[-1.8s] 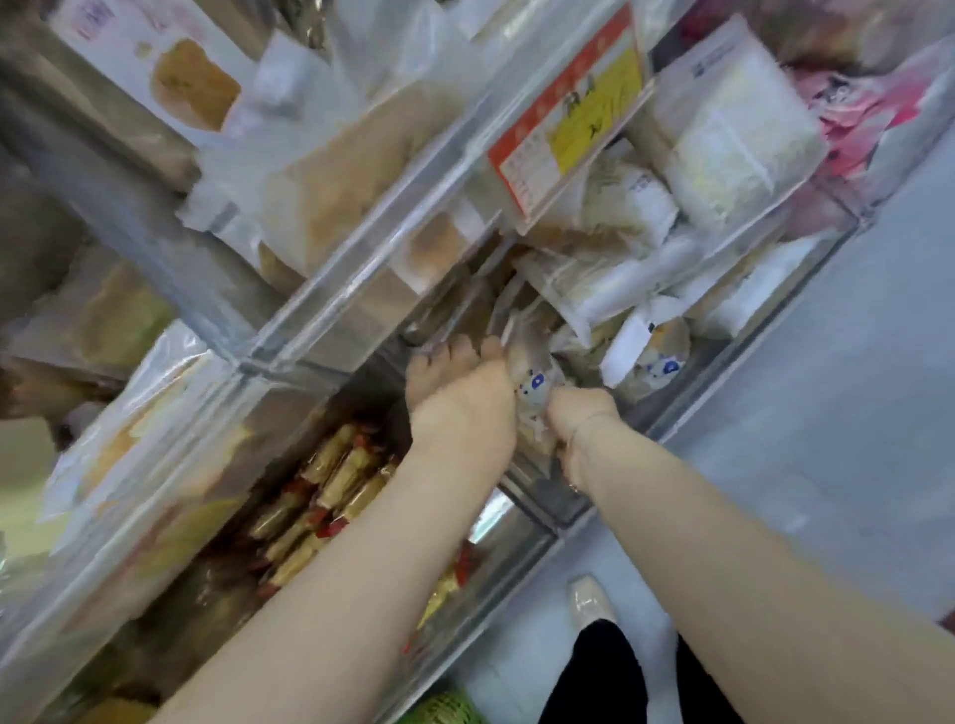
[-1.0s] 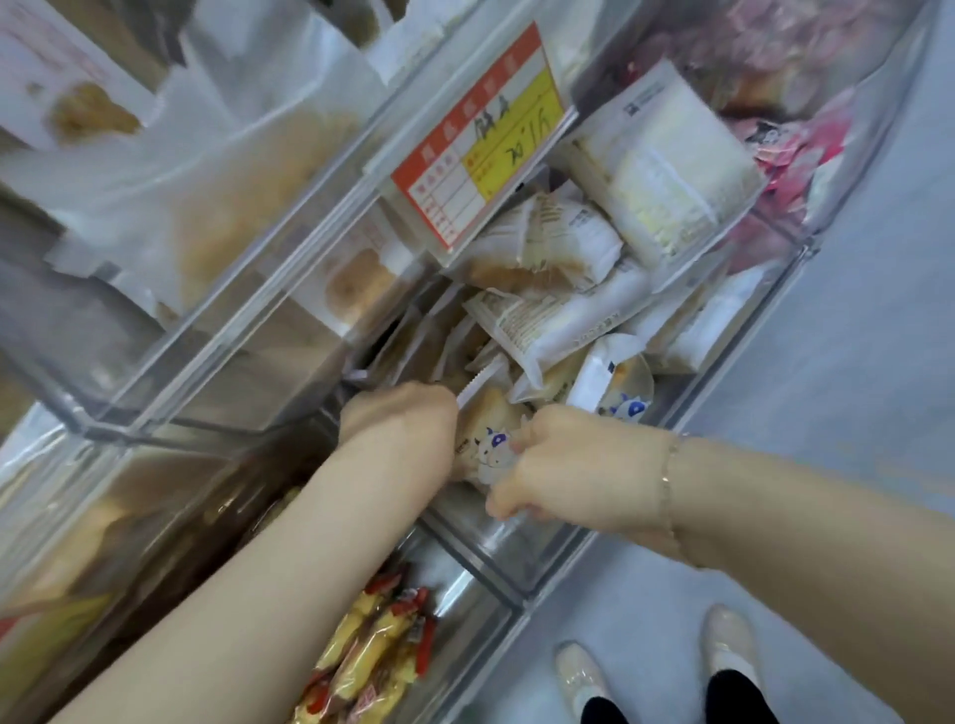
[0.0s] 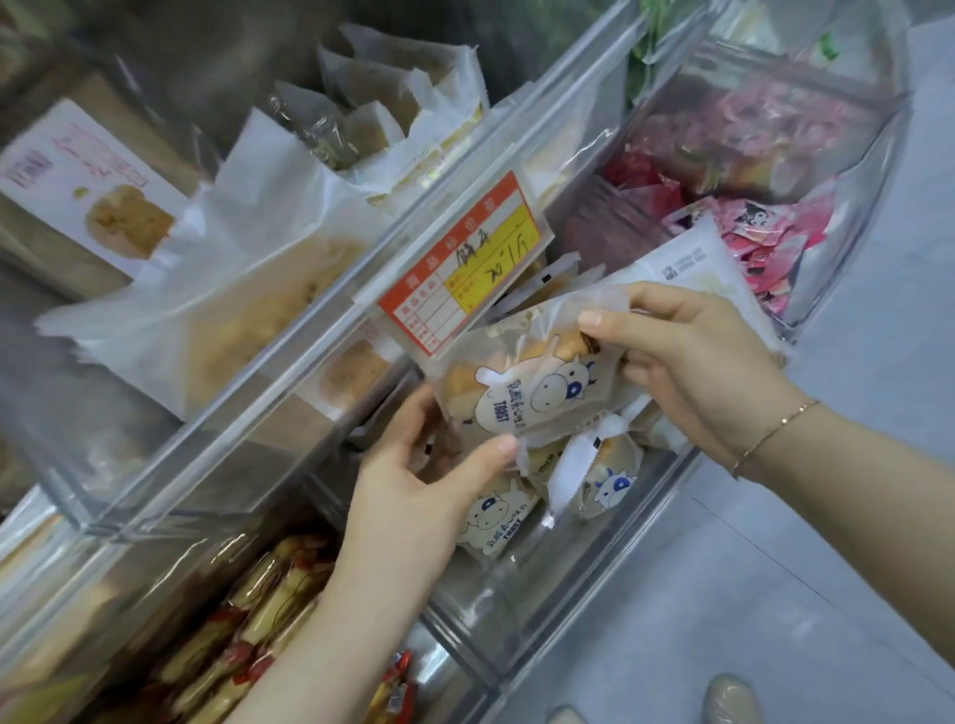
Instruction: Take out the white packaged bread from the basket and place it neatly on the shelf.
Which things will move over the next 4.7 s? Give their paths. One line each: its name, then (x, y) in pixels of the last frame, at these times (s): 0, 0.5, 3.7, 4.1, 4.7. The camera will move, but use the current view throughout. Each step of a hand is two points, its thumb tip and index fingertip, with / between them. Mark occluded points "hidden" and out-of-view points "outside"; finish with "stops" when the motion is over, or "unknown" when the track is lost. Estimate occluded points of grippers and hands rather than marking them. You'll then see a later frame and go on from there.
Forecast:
white toast packet with cow print: (530, 373) (489, 446) (474, 476) (451, 478) (451, 478)
left hand: (523, 438)/(481, 380) (459, 475)/(458, 428) (442, 507)/(444, 453) (474, 529)/(492, 486) (474, 522)/(488, 481)
right hand: (581, 323)/(572, 320) (691, 285)/(676, 265) unknown

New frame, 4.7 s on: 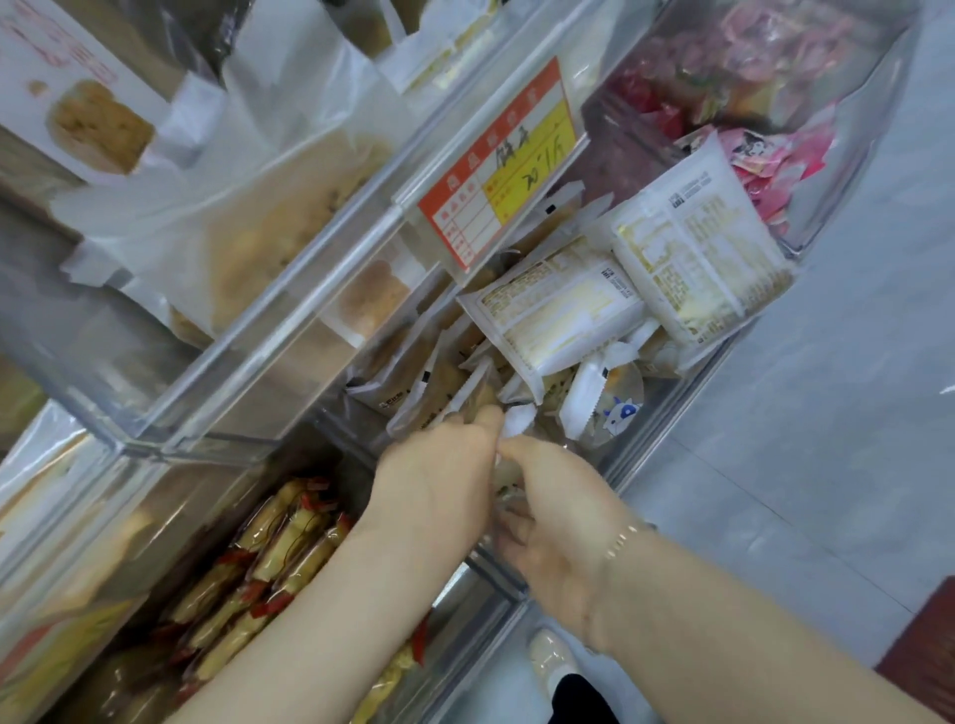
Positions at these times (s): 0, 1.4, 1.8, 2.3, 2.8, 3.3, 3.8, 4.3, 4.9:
white toast packet with cow print: (515, 443) hidden hidden (559, 488) (534, 510) (516, 507) (513, 506) (523, 516) (552, 505)
white toast packet with cow print: (698, 251) (613, 420) (523, 476) (498, 455) (510, 451) stops
left hand: (484, 452)/(495, 414) (562, 412)/(567, 381) (531, 494)/(525, 413) (545, 551)/(514, 501) (486, 451)/(475, 423) (468, 441)/(473, 428) (458, 419)/(458, 375) (462, 416)/(471, 360) (480, 422)/(491, 374)
right hand: (492, 467)/(465, 477) (690, 440)/(649, 380) (554, 483)/(570, 462) (532, 517)/(521, 504) (543, 512)/(510, 476) (526, 500)/(533, 483) (581, 511)/(558, 473) (569, 496)/(573, 499) (527, 395)/(492, 357)

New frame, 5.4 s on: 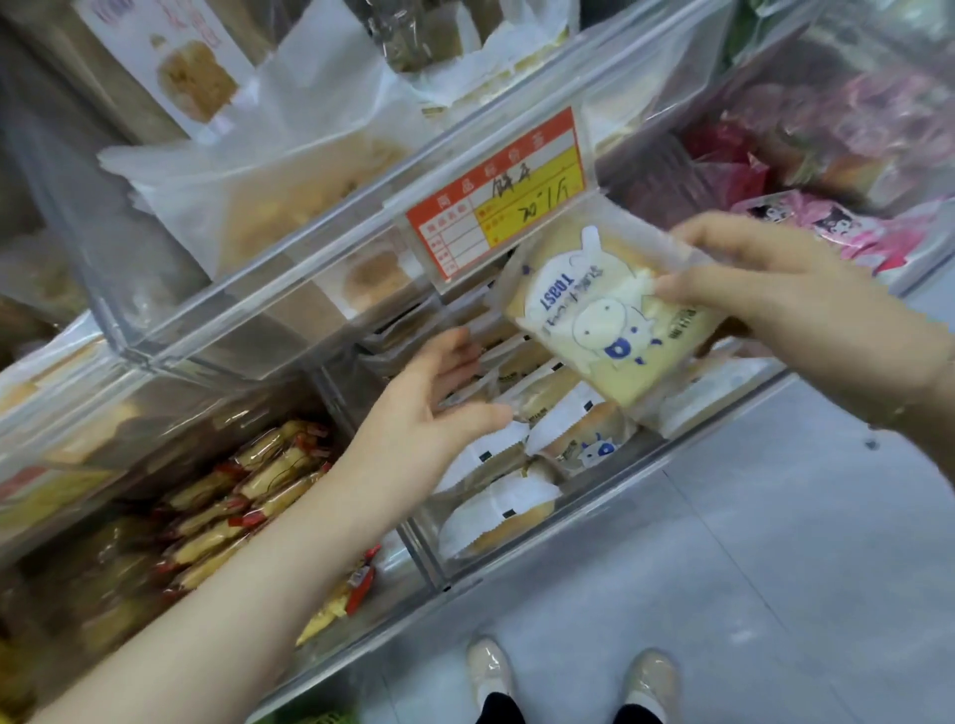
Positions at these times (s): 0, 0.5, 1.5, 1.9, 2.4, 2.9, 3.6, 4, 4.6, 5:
white toast packet with cow print: (500, 515) (500, 515) (500, 515) (500, 515) (500, 515) (519, 504) (505, 487) (504, 515) stops
white toast packet with cow print: (482, 460) hidden hidden hidden hidden (487, 452) (479, 435) (489, 458) stops
white toast packet with cow print: (612, 306) (613, 376) (544, 401) (562, 386) (568, 366) (559, 406) (547, 409) (549, 405) (551, 410) (552, 413)
white toast packet with cow print: (582, 430) (580, 437) (575, 451) (561, 456) (557, 464) (584, 464) (576, 460) (578, 453) (565, 458) (566, 459)
left hand: (520, 407)/(479, 320) (561, 373)/(571, 355) (549, 419)/(553, 397) (540, 411)/(547, 399) (546, 383)/(555, 379) (517, 515)/(495, 493) (450, 503)/(456, 505) (480, 412)/(494, 398) (527, 350)/(516, 358) (527, 332)/(523, 343)
right hand: (647, 282)/(634, 280) (706, 329)/(625, 336) (583, 429)/(583, 422) (598, 423)/(571, 432) (566, 445)/(546, 426) (574, 421)/(540, 400) (548, 442)/(547, 424) (590, 453)/(581, 426) (551, 428)/(528, 416) (562, 427)/(573, 444)

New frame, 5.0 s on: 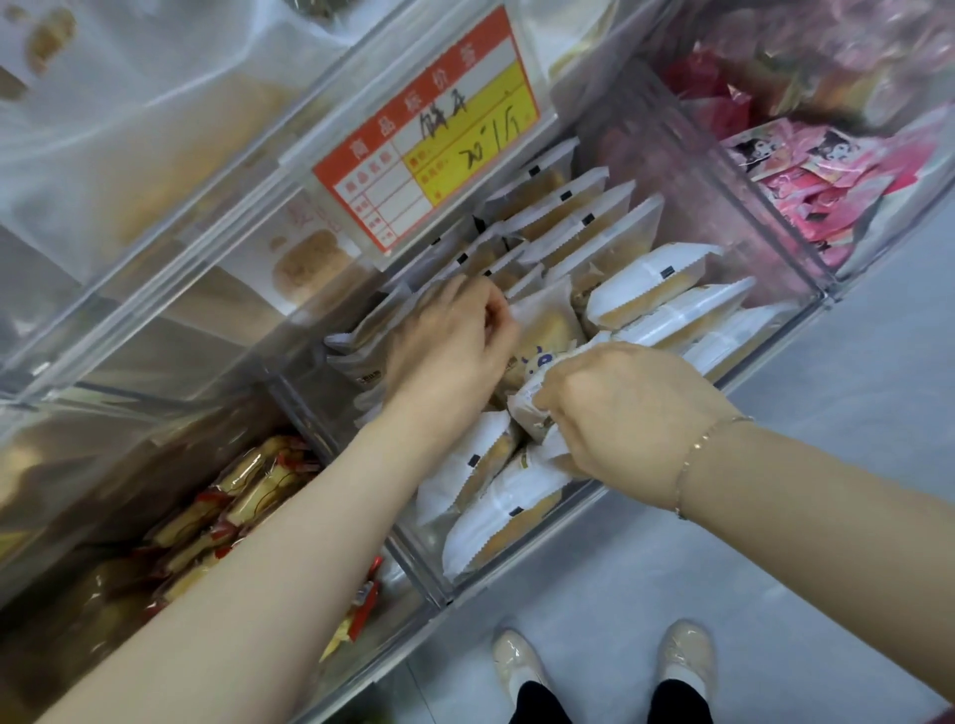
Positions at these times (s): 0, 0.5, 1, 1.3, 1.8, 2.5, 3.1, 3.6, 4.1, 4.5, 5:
white toast packet with cow print: (504, 517) (504, 517) (506, 505) (507, 498) (509, 488) (514, 485) (506, 518) stops
white toast packet with cow print: (420, 405) (420, 405) (420, 405) (420, 405) (420, 405) (420, 405) (442, 398) (432, 413) stops
white toast packet with cow print: (469, 467) hidden hidden hidden (467, 429) (453, 430) (458, 459) stops
white toast packet with cow print: (542, 396) (572, 366) (546, 388) stops
white toast packet with cow print: (564, 445) (600, 430) (599, 434) (598, 436) (585, 423) (604, 433) stops
left hand: (505, 309)/(502, 322) (581, 396)/(569, 360) (602, 471)/(564, 448) (611, 452)/(571, 449) (491, 505)/(496, 490) (504, 488)/(513, 441) (434, 429)/(447, 389) (389, 368)/(390, 279) (386, 381)/(405, 289) (499, 263)/(471, 204) (383, 377)/(387, 304)
right hand: (557, 410)/(570, 427) (592, 412)/(551, 392) (600, 408)/(565, 409) (597, 404)/(570, 401) (584, 388)/(549, 382) (537, 410)/(519, 397) (483, 381)/(475, 353) (458, 303)/(431, 272) (465, 318)/(408, 262) (542, 238)/(514, 197) (527, 297)/(475, 294)

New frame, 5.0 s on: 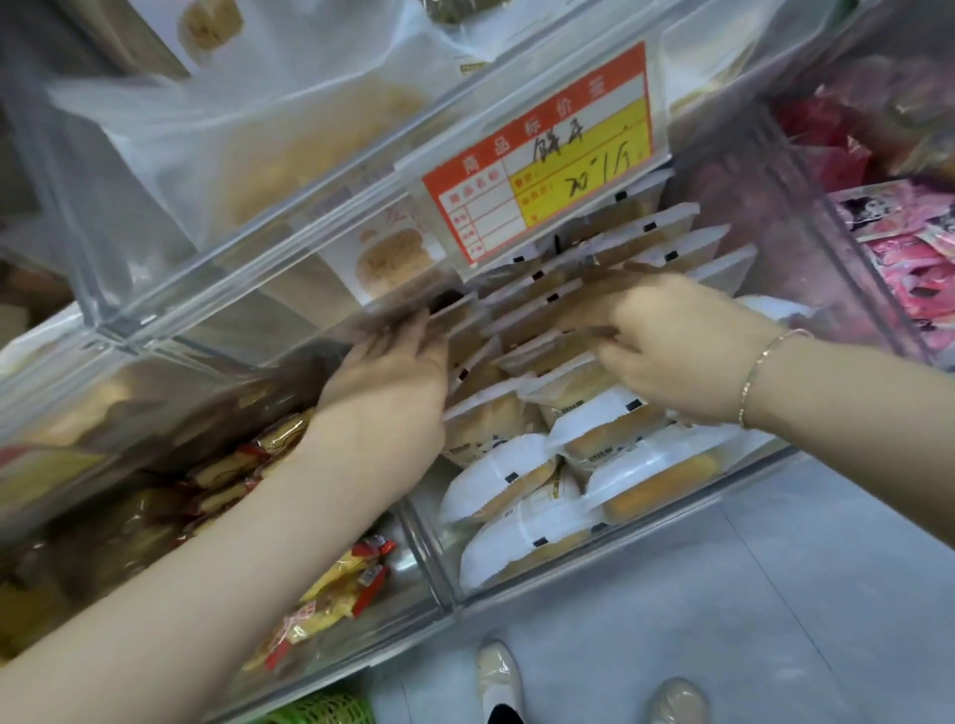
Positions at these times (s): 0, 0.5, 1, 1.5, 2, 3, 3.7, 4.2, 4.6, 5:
white toast packet with cow print: (528, 540) (528, 540) (528, 540) (528, 540) (528, 540) (548, 524) (525, 513) (546, 512) hidden hidden
white toast packet with cow print: (660, 472) (660, 472) (660, 472) (660, 472) (632, 480) (631, 463) (641, 482) (640, 484) (720, 467) (720, 467)
white toast packet with cow print: (817, 407) (817, 407) (817, 407) (817, 407) (817, 407) (817, 407) (817, 407) (817, 407) (781, 430) (753, 437)
left hand: (436, 374)/(452, 303) (440, 375)/(434, 338) (421, 368)/(413, 310) (405, 352)/(410, 333) (489, 518)/(479, 477) (531, 525)/(536, 486) (478, 467)/(494, 473) (532, 497)/(509, 519) (716, 447)/(721, 357) (695, 454)/(701, 364)
right hand: (594, 323)/(541, 310) (484, 349)/(460, 324) (470, 317)/(449, 297) (487, 289)/(488, 288) (674, 486)/(610, 447) (625, 413)/(633, 407) (630, 430)/(633, 414) (631, 437)/(624, 415) (777, 407)/(733, 395) (777, 387)/(761, 398)

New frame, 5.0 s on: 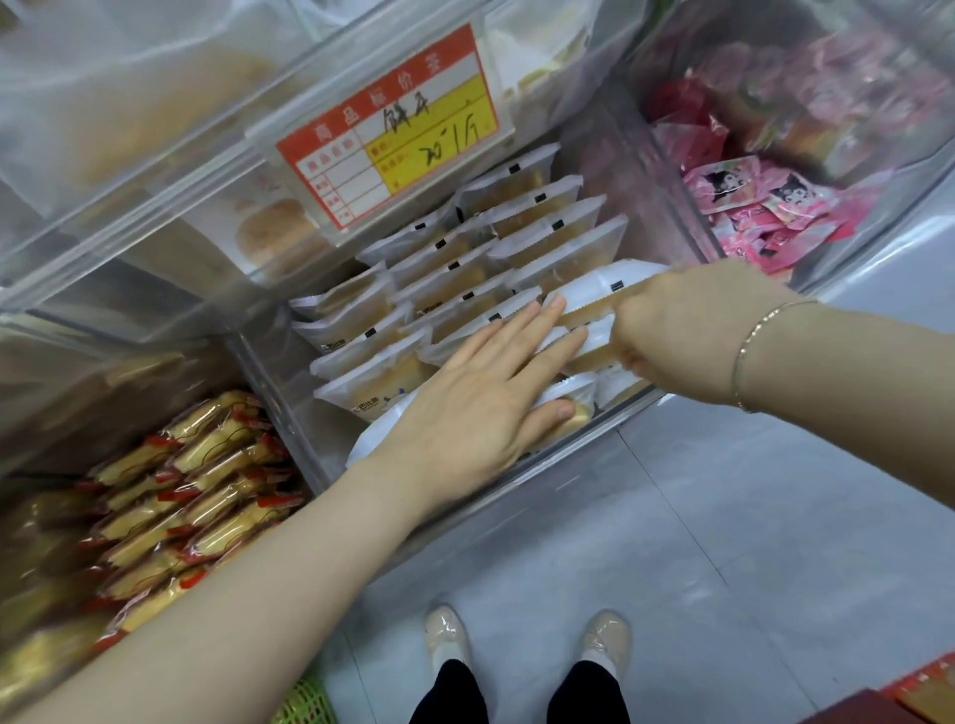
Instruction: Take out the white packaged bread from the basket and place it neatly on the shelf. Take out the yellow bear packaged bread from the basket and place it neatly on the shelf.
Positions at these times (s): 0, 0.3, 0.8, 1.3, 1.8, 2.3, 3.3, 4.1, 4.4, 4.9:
white toast packet with cow print: (619, 381) (621, 381) (628, 376) (643, 354) (641, 354) (641, 354) hidden hidden hidden hidden
left hand: (573, 400)/(580, 321) (576, 401)/(577, 319) (577, 396)/(584, 309) (626, 364)/(599, 374) (606, 359)/(596, 356) (603, 364)/(617, 308) outside outside outside outside
right hand: (641, 338)/(630, 349) (610, 339)/(618, 352) (641, 316)/(603, 316) (642, 331)/(624, 323) (670, 276)/(637, 280) (640, 307)/(625, 296) outside outside outside outside

